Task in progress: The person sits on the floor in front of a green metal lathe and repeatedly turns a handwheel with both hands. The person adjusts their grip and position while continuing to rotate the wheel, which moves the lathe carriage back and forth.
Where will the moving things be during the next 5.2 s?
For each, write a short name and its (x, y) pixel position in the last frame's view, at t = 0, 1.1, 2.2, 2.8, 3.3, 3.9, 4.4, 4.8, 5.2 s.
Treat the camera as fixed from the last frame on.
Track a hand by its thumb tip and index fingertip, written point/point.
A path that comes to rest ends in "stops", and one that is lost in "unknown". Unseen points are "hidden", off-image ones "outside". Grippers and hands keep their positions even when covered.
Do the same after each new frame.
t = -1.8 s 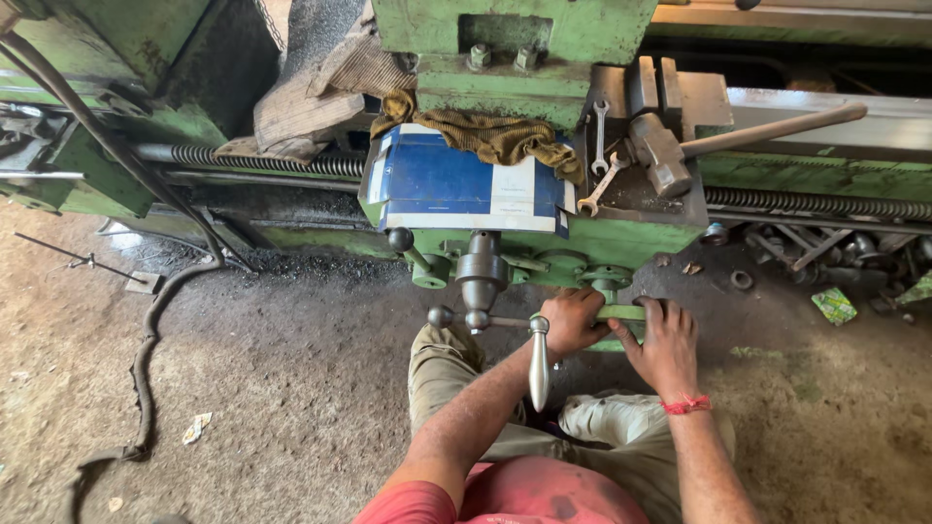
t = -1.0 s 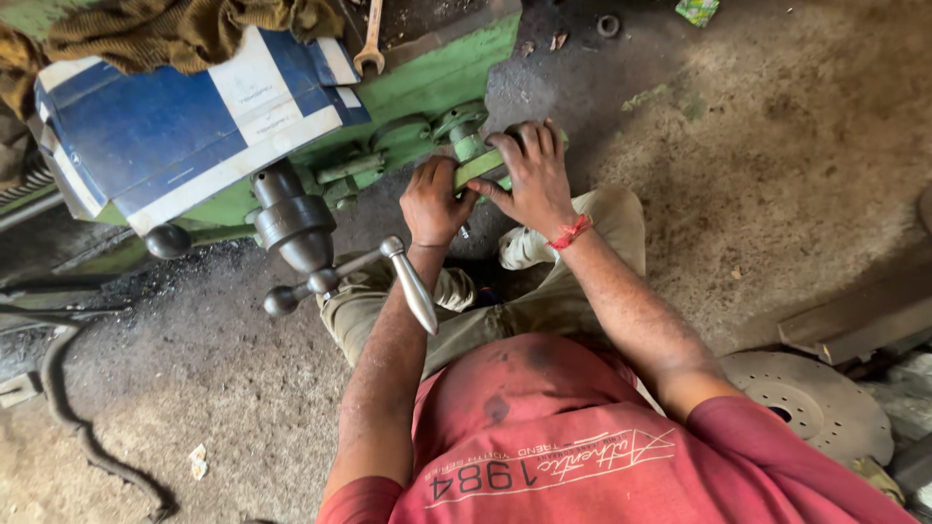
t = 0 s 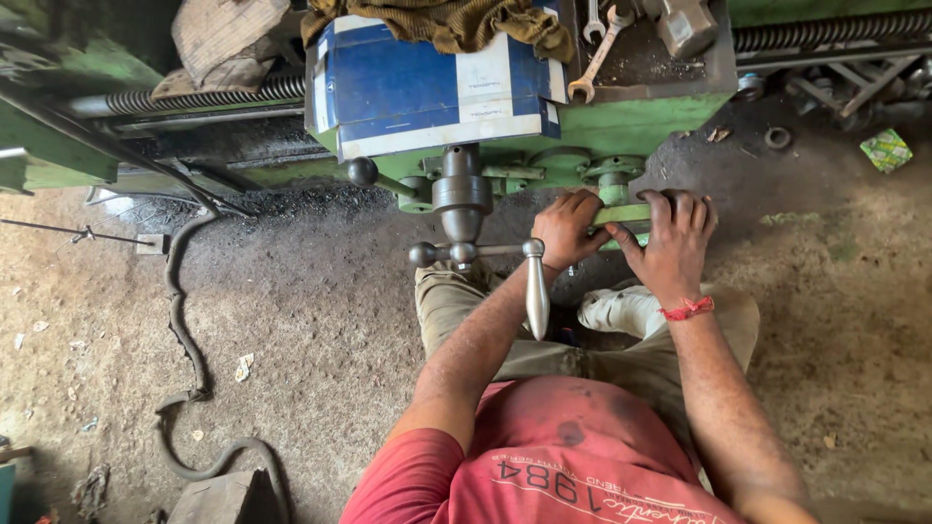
left hand: (610, 228)/(597, 204) (597, 229)/(586, 209) (597, 229)/(582, 209) (594, 232)/(580, 211) (594, 230)/(575, 212) (581, 236)/(567, 213) (577, 233)/(564, 213) (579, 229)/(566, 213) (583, 227)/(569, 211)
right hand: (606, 227)/(647, 194) (595, 228)/(637, 194) (589, 230)/(633, 195) (585, 231)/(631, 195) (582, 232)/(628, 196) (576, 234)/(618, 198) (584, 233)/(614, 198) (599, 232)/(637, 188) (602, 228)/(640, 194)

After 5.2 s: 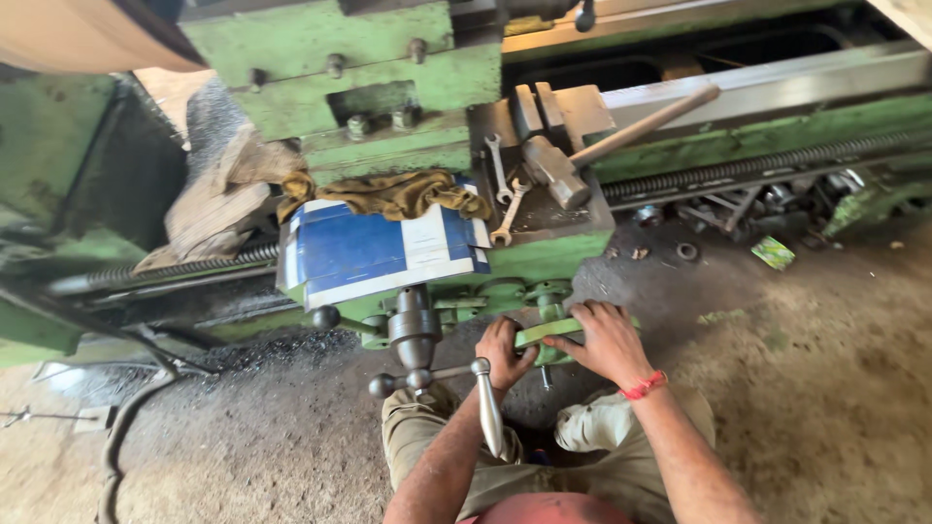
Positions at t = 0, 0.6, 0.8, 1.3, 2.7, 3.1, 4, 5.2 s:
right hand: (548, 343)/(574, 310) (547, 342)/(572, 310) (547, 343)/(572, 312) (545, 345)/(571, 311) (537, 349)/(565, 312) (535, 348)/(564, 314) (534, 348)/(561, 315) (530, 349)/(557, 318)

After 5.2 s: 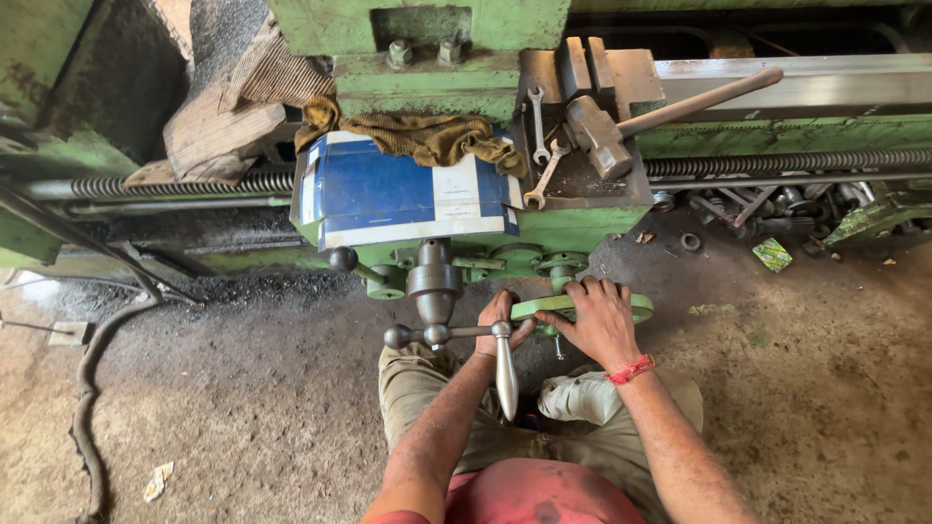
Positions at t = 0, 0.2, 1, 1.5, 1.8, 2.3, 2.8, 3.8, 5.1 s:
left hand: (539, 317)/(518, 299) (538, 317)/(519, 299) (537, 315)/(518, 298) (537, 318)/(517, 299) (537, 318)/(517, 299) (535, 317)/(516, 299) (537, 315)/(516, 301) (558, 311)/(547, 292) (553, 311)/(542, 292)
right hand: (539, 317)/(569, 291) (539, 317)/(569, 291) (537, 318)/(567, 290) (536, 318)/(565, 289) (535, 319)/(564, 290) (534, 317)/(562, 287) (569, 312)/(592, 286) (560, 311)/(586, 283) (554, 312)/(580, 282)

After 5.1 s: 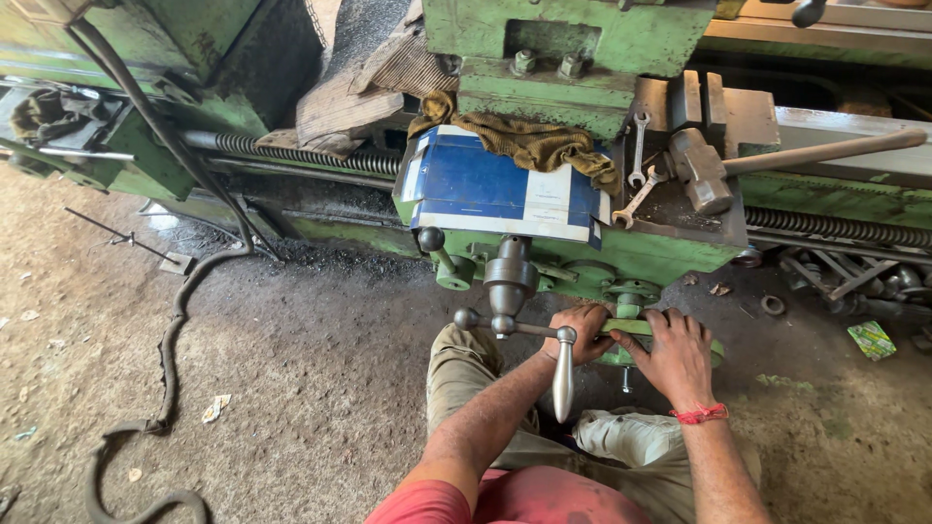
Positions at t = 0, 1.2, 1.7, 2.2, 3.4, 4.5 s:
left hand: (612, 338)/(604, 317) (598, 338)/(595, 319) (601, 337)/(595, 320) (601, 337)/(595, 319) (596, 337)/(589, 321) (588, 339)/(583, 320)
right hand: (614, 338)/(647, 315) (603, 336)/(636, 317) (602, 338)/(636, 318) (600, 339)/(635, 318) (595, 338)/(630, 316) (586, 336)/(619, 312)

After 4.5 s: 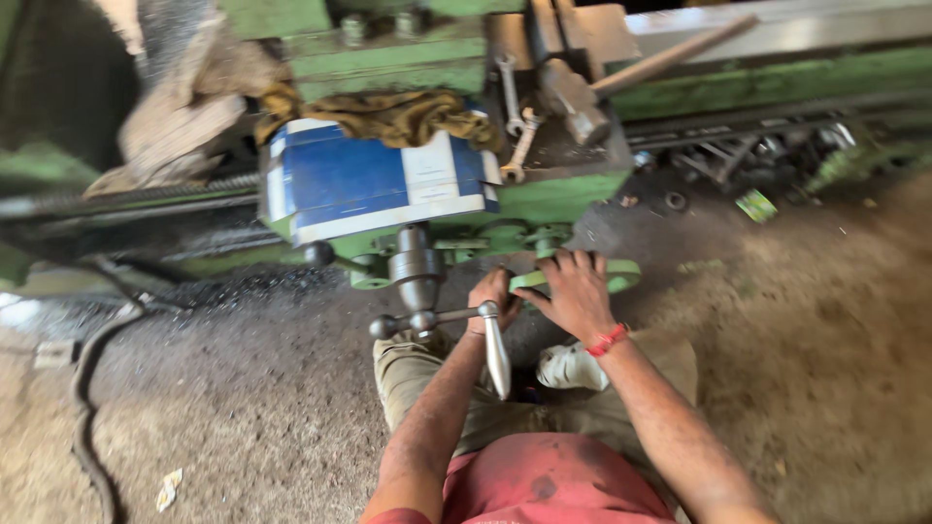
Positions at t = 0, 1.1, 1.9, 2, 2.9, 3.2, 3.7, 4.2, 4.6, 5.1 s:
right hand: (517, 293)/(540, 260) (552, 286)/(572, 254) (560, 275)/(583, 250) (561, 274)/(585, 251) (518, 294)/(549, 263) (532, 292)/(555, 260) (530, 294)/(556, 264) (517, 296)/(542, 266) stops

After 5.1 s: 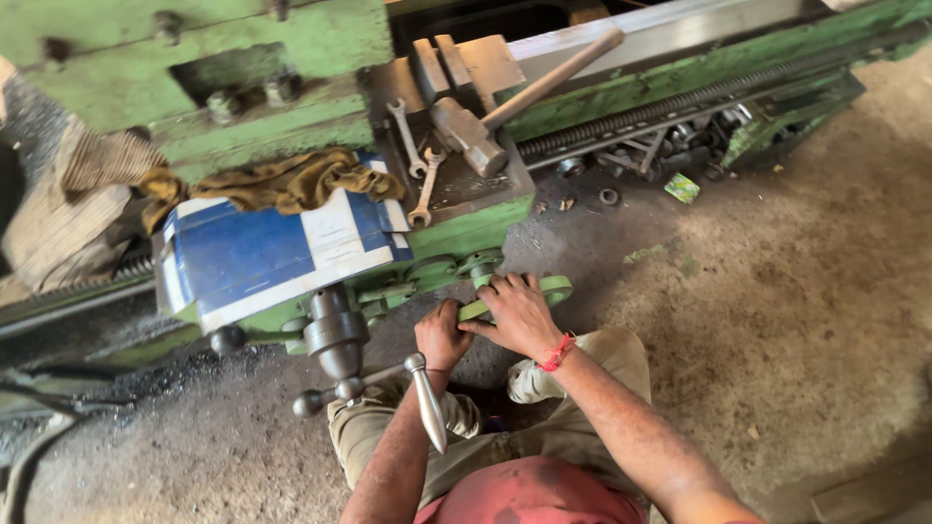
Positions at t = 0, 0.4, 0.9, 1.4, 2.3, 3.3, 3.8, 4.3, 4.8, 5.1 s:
sledgehammer with wooden handle: (507, 111) (507, 111) (507, 111) (446, 100) (525, 115) stops
right hand: (465, 329)/(485, 296) (466, 299)/(476, 285) (530, 118)/(505, 89) (448, 78)/(454, 78) (495, 283)/(499, 273) (490, 314)/(508, 283) (487, 311)/(505, 279) (483, 316)/(502, 281) (481, 316)/(500, 281) (476, 319)/(493, 287)

